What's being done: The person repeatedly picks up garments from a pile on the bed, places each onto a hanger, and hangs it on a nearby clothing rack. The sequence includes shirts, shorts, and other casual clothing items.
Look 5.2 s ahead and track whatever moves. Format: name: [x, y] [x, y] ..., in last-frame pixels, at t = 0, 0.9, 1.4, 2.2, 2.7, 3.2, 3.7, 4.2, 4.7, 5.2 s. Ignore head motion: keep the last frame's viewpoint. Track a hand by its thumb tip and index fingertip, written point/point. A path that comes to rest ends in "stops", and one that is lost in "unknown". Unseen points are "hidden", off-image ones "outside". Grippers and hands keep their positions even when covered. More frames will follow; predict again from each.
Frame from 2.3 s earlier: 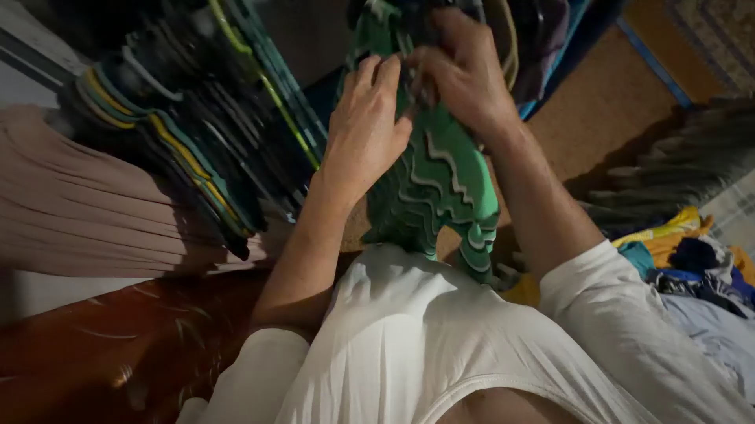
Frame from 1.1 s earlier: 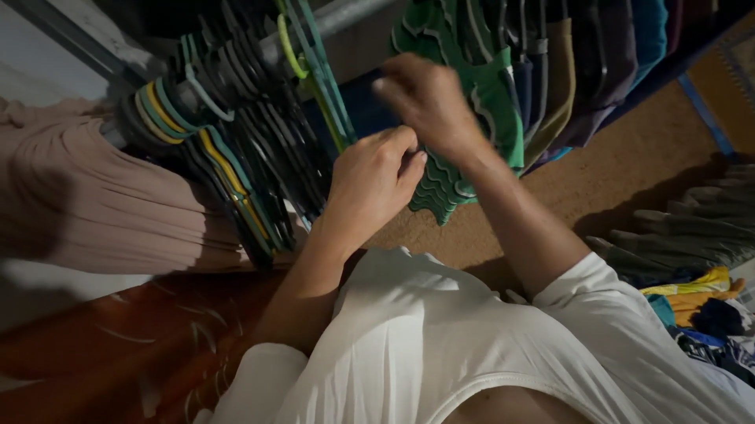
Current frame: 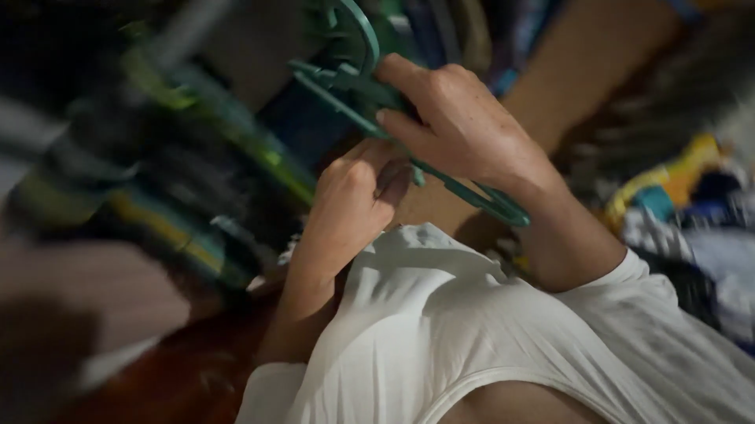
teal plastic hanger: [395, 124] outside outside outside outside outside outside outside outside outside
white and blue jersey with purple collar: [696, 247] [696, 247] [696, 247] [722, 270] outside [682, 233] [640, 239] [606, 248] [588, 211] [593, 227]
left hand: [403, 175]/[404, 157] [689, 287]/[683, 274] [718, 332]/[737, 321] outside outside outside [712, 258]/[747, 233] outside [738, 250]/[729, 227] outside
right hand: [386, 119]/[385, 82] outside outside outside outside outside outside [754, 308]/outside outside [727, 282]/[706, 268]

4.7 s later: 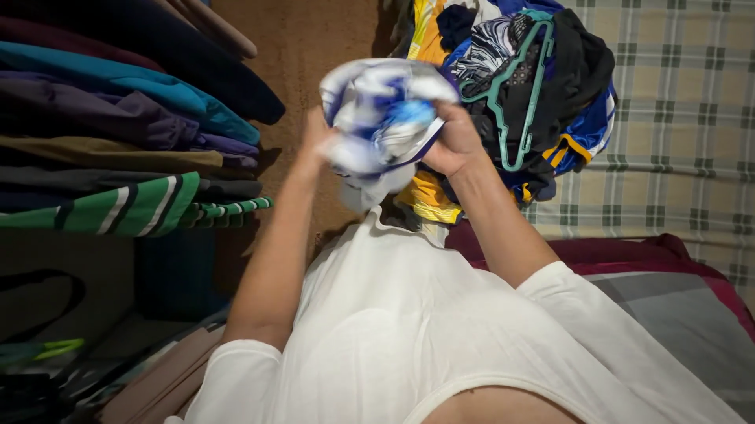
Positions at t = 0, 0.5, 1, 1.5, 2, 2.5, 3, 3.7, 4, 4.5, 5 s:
teal plastic hanger: [517, 88] [517, 88] [517, 88] [517, 88] [517, 88] [517, 88] [517, 88] [518, 84] [505, 79] [448, 72] [365, 132]
white and blue jersey with purple collar: [383, 124] [396, 132] [389, 199] [366, 122] [385, 126] [394, 106] [409, 117] [396, 108] [401, 119] [388, 146] [363, 148]
left hand: [373, 120]/[371, 99] [384, 123]/[397, 106] [331, 152]/[349, 146] [339, 100]/[364, 113] [351, 101]/[382, 89] [306, 77]/[328, 70] [318, 98]/[314, 81] [385, 114]/[395, 62] [383, 115]/[394, 65] [373, 116]/[383, 56] [266, 117]/[268, 98]
right hand: [431, 88]/[402, 88] [426, 131]/[415, 129] [424, 172]/[408, 163] [419, 68]/[420, 51] [379, 144]/[362, 138] [448, 79]/[454, 61] [472, 98]/[459, 92] [484, 142]/[502, 108] [498, 119]/[509, 109] [472, 84]/[456, 62] [390, 152]/[396, 154]

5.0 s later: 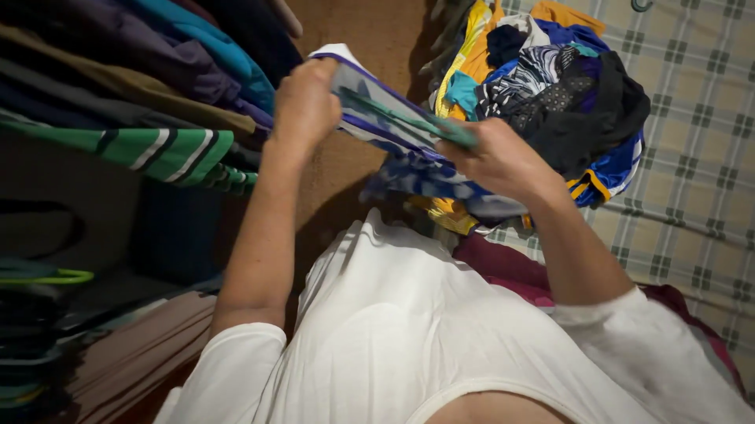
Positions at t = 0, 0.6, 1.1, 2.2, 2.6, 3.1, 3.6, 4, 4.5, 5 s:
teal plastic hanger: [419, 121] [307, 137] [255, 145] [28, 260] outside outside outside outside hidden hidden
white and blue jersey with purple collar: [401, 141] [384, 161] [368, 170] [240, 219] [197, 232] [118, 191] [59, 178] [200, 190] stops
teal plastic hanger: hidden outside outside outside outside outside outside outside [72, 198] [322, 183]
left hand: [322, 90]/[330, 71] [276, 115]/[281, 98] [311, 145]/[316, 140] [28, 227]/outside outside outside outside outside outside [282, 173]/[279, 164]
right hand: [443, 144]/[445, 148] [362, 140]/[360, 139] [350, 137]/[335, 138] [162, 230]/[163, 227] [18, 206]/[44, 207] outside outside outside outside [278, 190]/[259, 134]

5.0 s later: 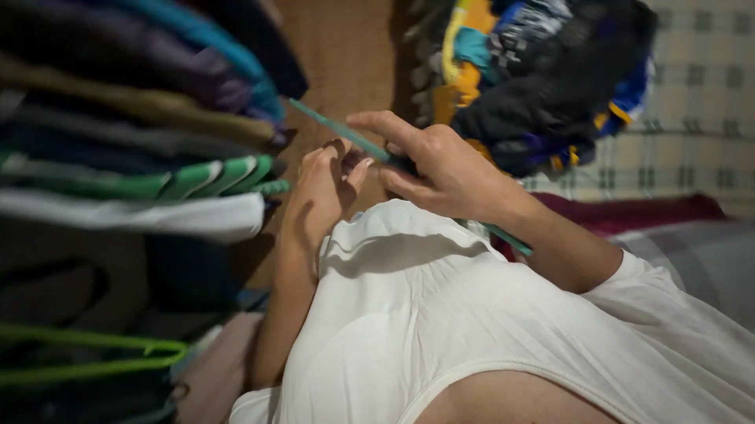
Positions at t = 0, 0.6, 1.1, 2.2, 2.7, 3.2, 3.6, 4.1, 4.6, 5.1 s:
teal plastic hanger: [395, 165] [596, 98] [624, 94] outside [750, 106] [689, 89] [739, 50] [665, 45] [609, 7] [578, 8]
purple and black patterned jersey: [531, 29] [531, 29] [531, 29] [633, 83] [589, 98] [550, 121] [573, 172] [532, 108] [469, 73] [451, 79]
left hand: [365, 162]/[357, 154] [535, 110]/[529, 82] [555, 86]/[563, 52] [578, 76]/[606, 62] [539, 125]/[539, 112] [528, 123]/[549, 94] [554, 110]/[558, 131] [581, 59]/[592, 48] [474, 41]/outside [380, 103]/[394, 65]
right hand: [391, 175]/[360, 122] [598, 96]/[597, 121] [634, 91]/[623, 106] outside outside outside outside [643, 74]/[666, 33] outside outside

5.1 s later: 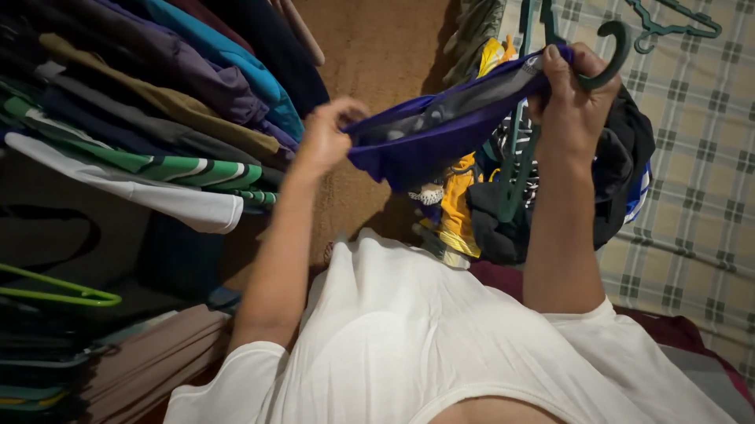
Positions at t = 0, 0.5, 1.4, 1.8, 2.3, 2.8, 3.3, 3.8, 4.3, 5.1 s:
teal plastic hanger: [531, 100] [507, 115] [486, 103] [396, 106] [328, 151] [204, 247] [17, 254] outside outside outside
purple and black patterned jersey: [436, 135] [415, 142] [405, 141] [364, 143] [377, 180] [356, 231] [253, 239] [184, 200] [171, 171] [145, 222]
lime green plastic hanger: [53, 289] [53, 289] [53, 289] [53, 289] [53, 289] [53, 289] [53, 289] [53, 289] [53, 289] [59, 227]
left hand: [351, 136]/[368, 107] [359, 128]/[367, 89] [407, 88]/[399, 101] [288, 50]/[293, 33] [293, 145]/[288, 104] [208, 250]/[201, 235] [127, 252]/[50, 222] [32, 249]/outside [14, 272]/outside outside
right hand: [548, 48]/[548, 74] [491, 94]/[487, 104] [519, 69]/[531, 9] [432, 140]/[419, 123] [337, 164]/[335, 155] [263, 251]/[230, 230] [86, 245]/[107, 245] outside outside outside

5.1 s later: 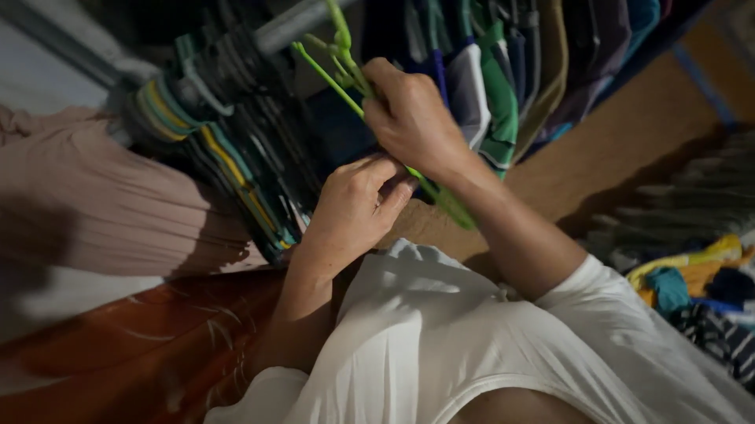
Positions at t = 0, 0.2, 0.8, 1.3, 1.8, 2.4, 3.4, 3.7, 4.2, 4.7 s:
lime green plastic hanger: [377, 118] [458, 164] [667, 308] outside outside outside outside [740, 344] outside outside
dark gray garment with white stripes: [720, 342] [720, 342] [720, 342] [720, 342] [720, 342] outside [663, 312] [629, 298] [622, 268] [656, 265]
left hand: [413, 184]/[407, 175] [475, 195]/[475, 179] [637, 301]/[632, 294] [674, 399]/[685, 390] [682, 415]/[688, 399] outside outside outside [711, 268]/[739, 268] outside
right hand: [371, 95]/[364, 78] [478, 146]/[474, 130] [754, 375]/outside outside outside outside outside outside outside outside

